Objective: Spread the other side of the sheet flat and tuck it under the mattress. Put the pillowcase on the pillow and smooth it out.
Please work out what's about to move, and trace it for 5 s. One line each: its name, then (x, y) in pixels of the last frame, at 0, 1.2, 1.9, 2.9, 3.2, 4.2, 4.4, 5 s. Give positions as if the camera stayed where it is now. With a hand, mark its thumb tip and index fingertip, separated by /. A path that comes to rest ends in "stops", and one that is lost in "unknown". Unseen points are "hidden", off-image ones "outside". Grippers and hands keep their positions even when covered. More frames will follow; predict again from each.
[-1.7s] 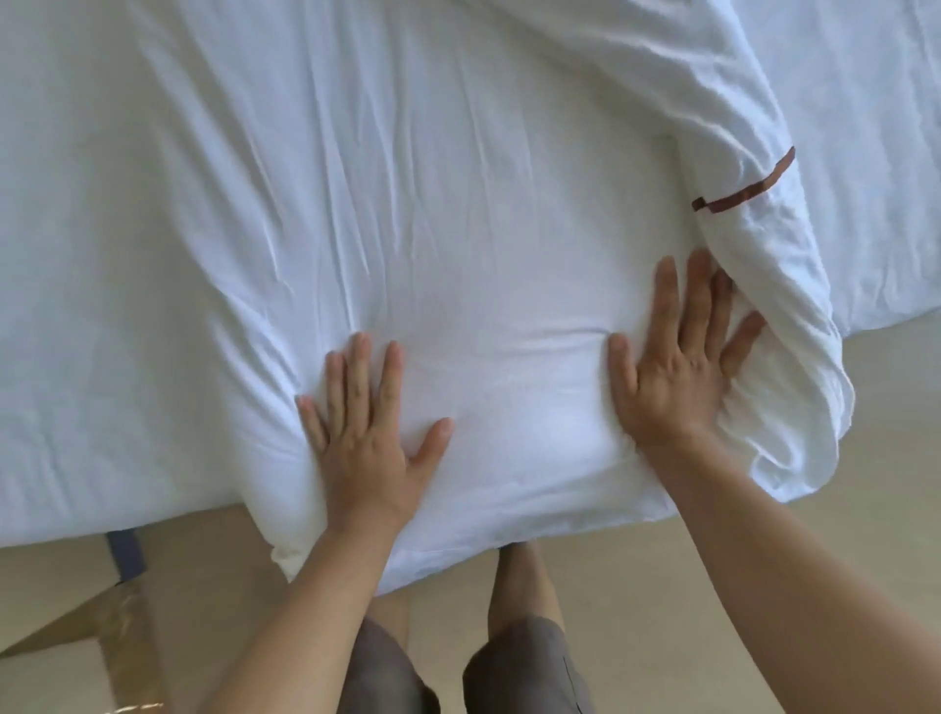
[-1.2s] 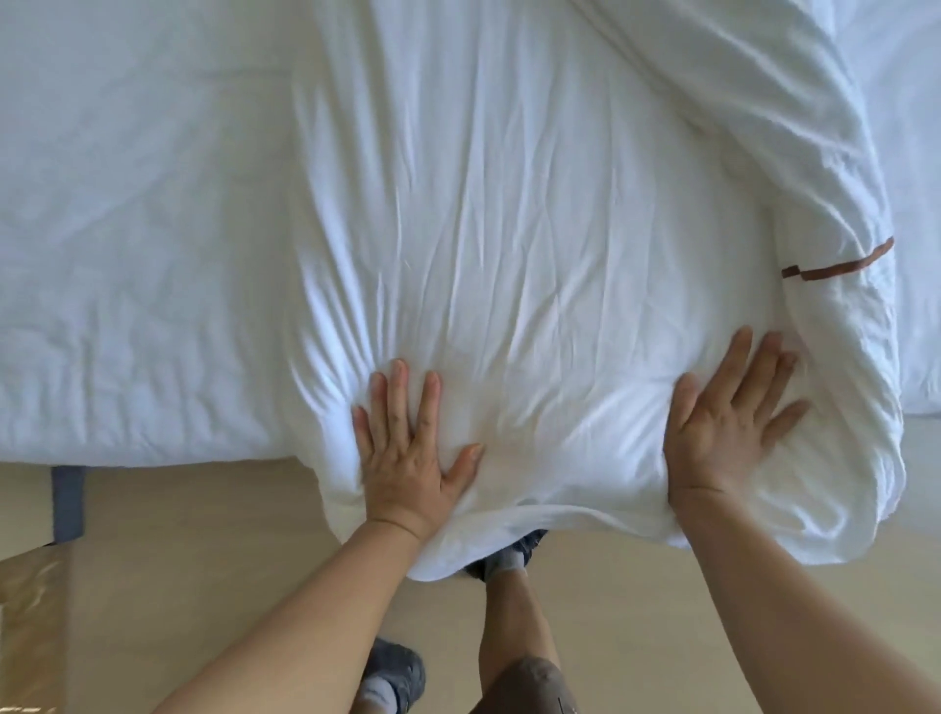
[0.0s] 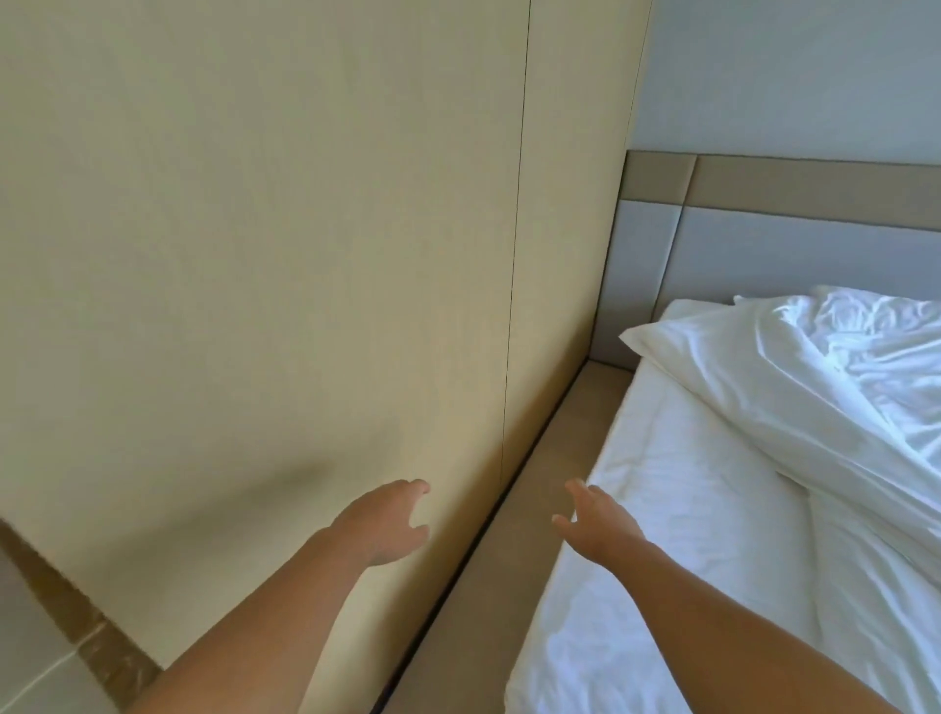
white quilt: (853, 471) (853, 471) (853, 471) (768, 283) (776, 258) (856, 252) (909, 296) (906, 384)
left hand: (428, 523)/(428, 483) (620, 300)/(618, 299) (648, 299)/(638, 303) (683, 276)/(685, 283) (711, 234)/(717, 240) (892, 191)/(896, 197) outside outside
right hand: (559, 514)/(568, 488) (658, 313)/(674, 314) (667, 323)/(673, 339) (721, 306)/(715, 316) (744, 284)/(745, 294) (932, 247)/(936, 254) outside outside

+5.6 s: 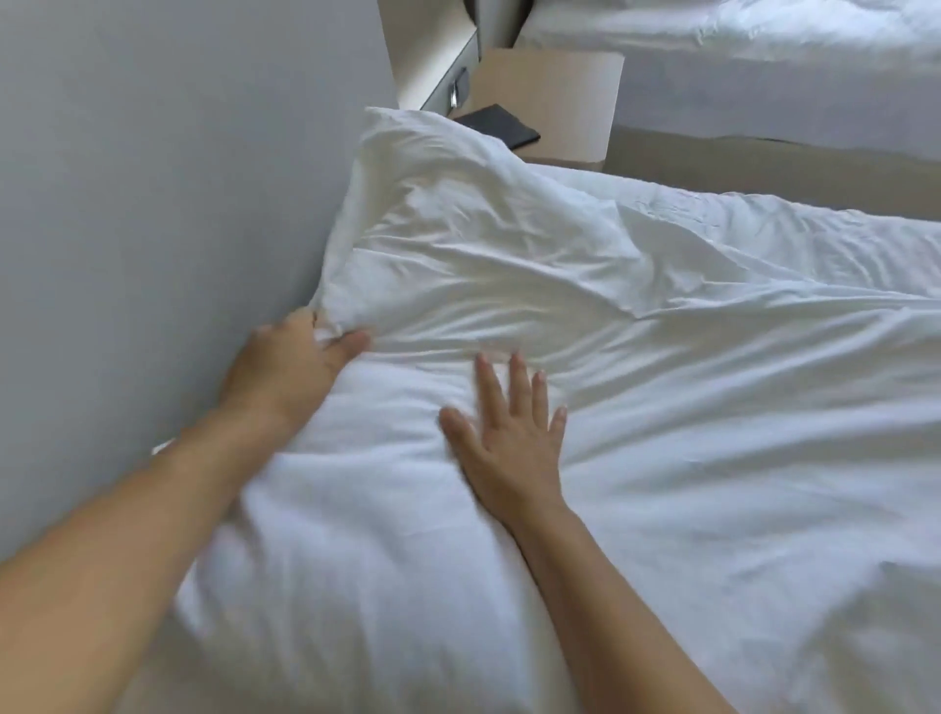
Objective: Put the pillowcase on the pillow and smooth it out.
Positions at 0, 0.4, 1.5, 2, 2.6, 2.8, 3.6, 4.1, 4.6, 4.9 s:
white quilt: (647, 456) (644, 431) (765, 453) (891, 512) (807, 467) (798, 460) (596, 446) (507, 377) (511, 382) (577, 373)
left hand: (368, 330)/(318, 343) (354, 366)/(301, 371) (642, 357)/(621, 301) outside (782, 425)/(770, 371) (651, 402)/(642, 346) (340, 431)/(311, 378) (384, 402)/(341, 370) (388, 386)/(341, 352) (377, 395)/(328, 358)
right hand: (446, 415)/(480, 353) (367, 452)/(406, 381) (640, 499)/(646, 458) outside (939, 579)/(940, 505) (742, 582)/(726, 493) (312, 577)/(305, 496) (437, 227)/(460, 173) (437, 211)/(462, 189) (417, 336)/(456, 289)

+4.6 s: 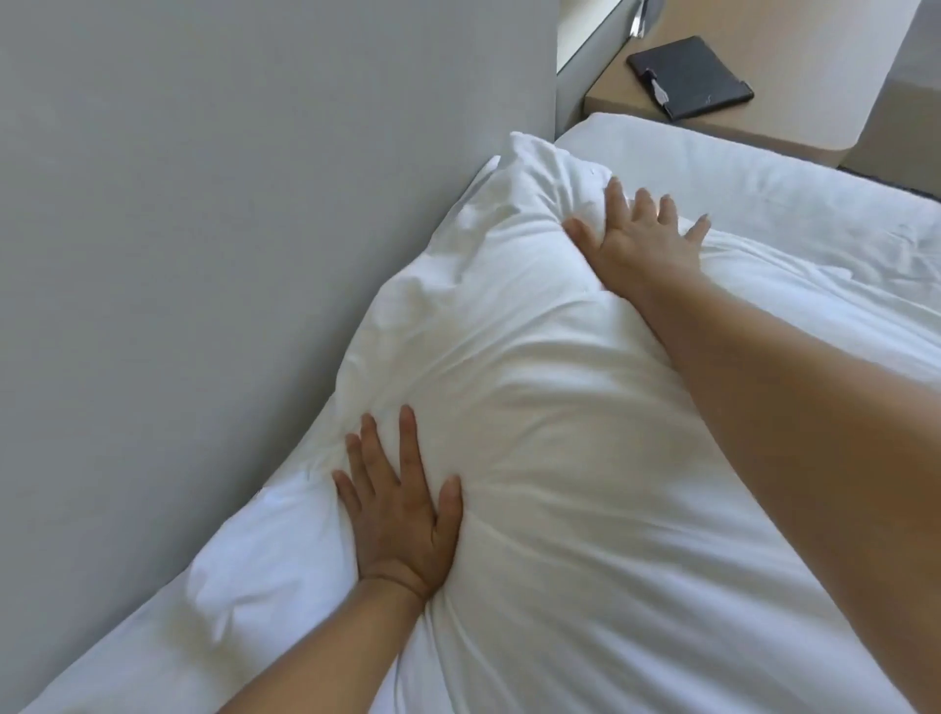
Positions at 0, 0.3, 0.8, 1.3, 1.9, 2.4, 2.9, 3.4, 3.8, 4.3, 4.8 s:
white quilt: (617, 486) (724, 576) outside outside hidden hidden hidden hidden hidden hidden outside
left hand: (449, 471)/(401, 409) (429, 499)/(379, 426) outside outside/(340, 639) unknown
right hand: (574, 220)/(618, 185) (500, 434)/(572, 366) outside/(421, 670) (392, 681)/(457, 597) unknown

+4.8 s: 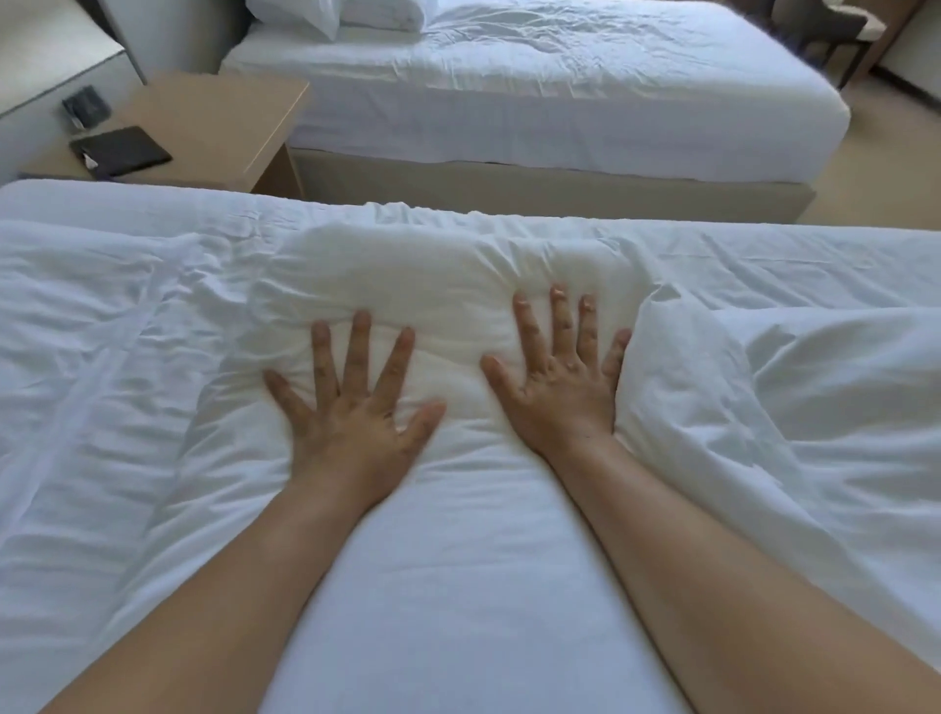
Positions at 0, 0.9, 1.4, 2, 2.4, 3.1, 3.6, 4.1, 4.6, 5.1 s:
white quilt: (529, 501) (533, 489) (578, 620) (584, 568) (605, 588) (537, 508) (669, 587) outside stops
left hand: (438, 396)/(403, 322) (389, 317)/(359, 280) (423, 498)/(353, 386) outside/(80, 709) outside/(69, 694) (392, 439)/(364, 371) outside/(340, 708) unknown
right hand: (489, 356)/(524, 292) (545, 378)/(587, 322) (484, 508)/(573, 417) outside outside/(700, 707) (520, 449)/(551, 370) outside/(606, 638) unknown

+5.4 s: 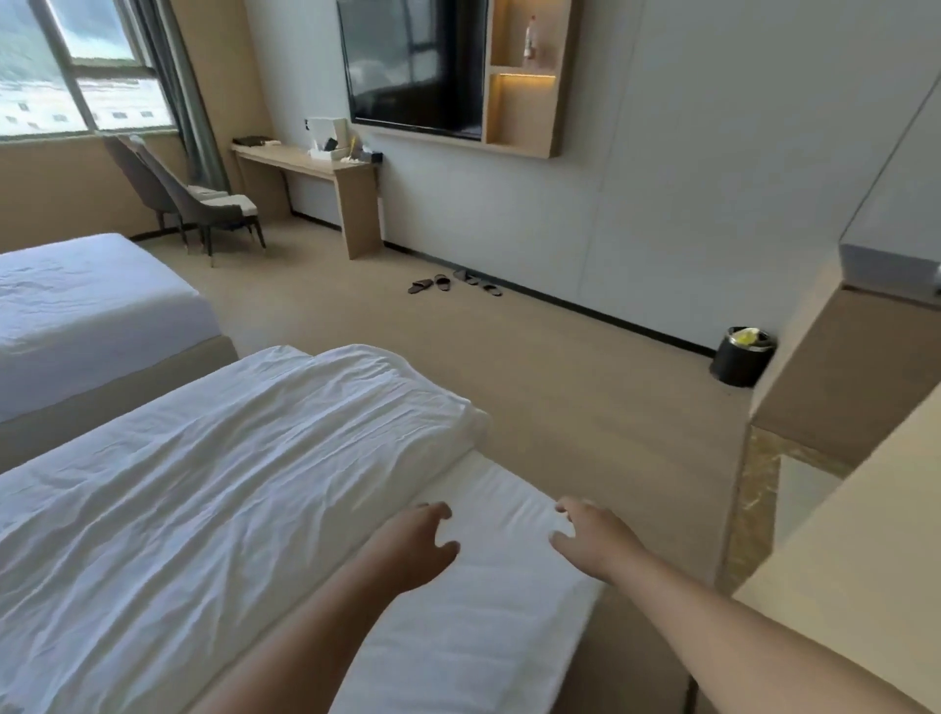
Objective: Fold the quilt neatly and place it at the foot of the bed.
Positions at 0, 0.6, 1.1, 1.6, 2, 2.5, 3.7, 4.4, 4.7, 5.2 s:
white quilt: (206, 530) (206, 530) (206, 530) (206, 530) (206, 530) (206, 530) (350, 411) (337, 355) (334, 328) (309, 313)
left hand: (456, 541)/(446, 512) (612, 405)/(600, 392) (595, 331)/(585, 324) (546, 289)/(532, 285) (490, 274)/(473, 279) (447, 308)/(429, 321) (446, 416)/(468, 446) (434, 347)/(446, 373) (436, 336)/(436, 353) (396, 326)/(392, 356)
right hand: (549, 533)/(556, 511) (671, 422)/(677, 418) (628, 324)/(629, 321) (567, 284)/(564, 284) (497, 267)/(488, 270) (434, 290)/(417, 293) (365, 365)/(337, 373) (369, 328)/(368, 334) (335, 302)/(334, 306) (279, 278)/(272, 287)

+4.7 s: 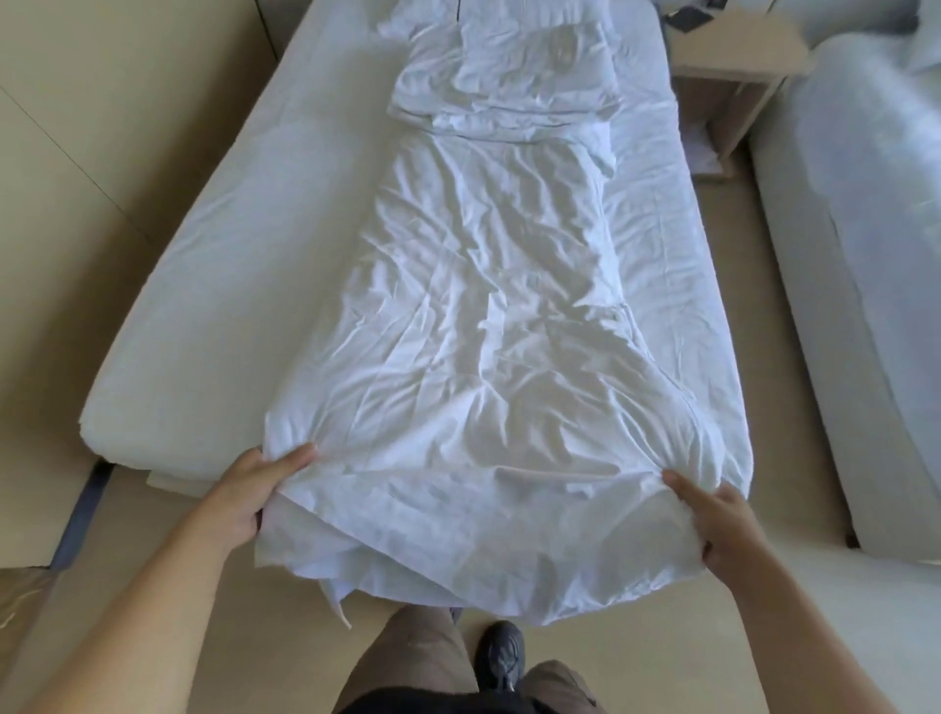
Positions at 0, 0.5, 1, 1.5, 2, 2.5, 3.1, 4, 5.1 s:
white quilt: (500, 324) (454, 196) (486, 96) (515, 82) (507, 134) (503, 129) (502, 118) (508, 122) (506, 145)
left hand: (318, 452)/(324, 450) (271, 236)/(288, 251) (306, 35)/(313, 70) (395, 30)/(393, 48) (412, 116)/(401, 140) (398, 112)/(409, 132) (476, 155)/(475, 154) (467, 106)/(458, 93) (474, 161)/(472, 158)
right hand: (660, 475)/(663, 481) (669, 276)/(671, 282) (696, 106)/(691, 125) (631, 79)/(627, 95) (586, 142)/(589, 151) (596, 136)/(593, 150) (531, 179)/(532, 177) (543, 112)/(562, 90) (485, 164)/(493, 160)

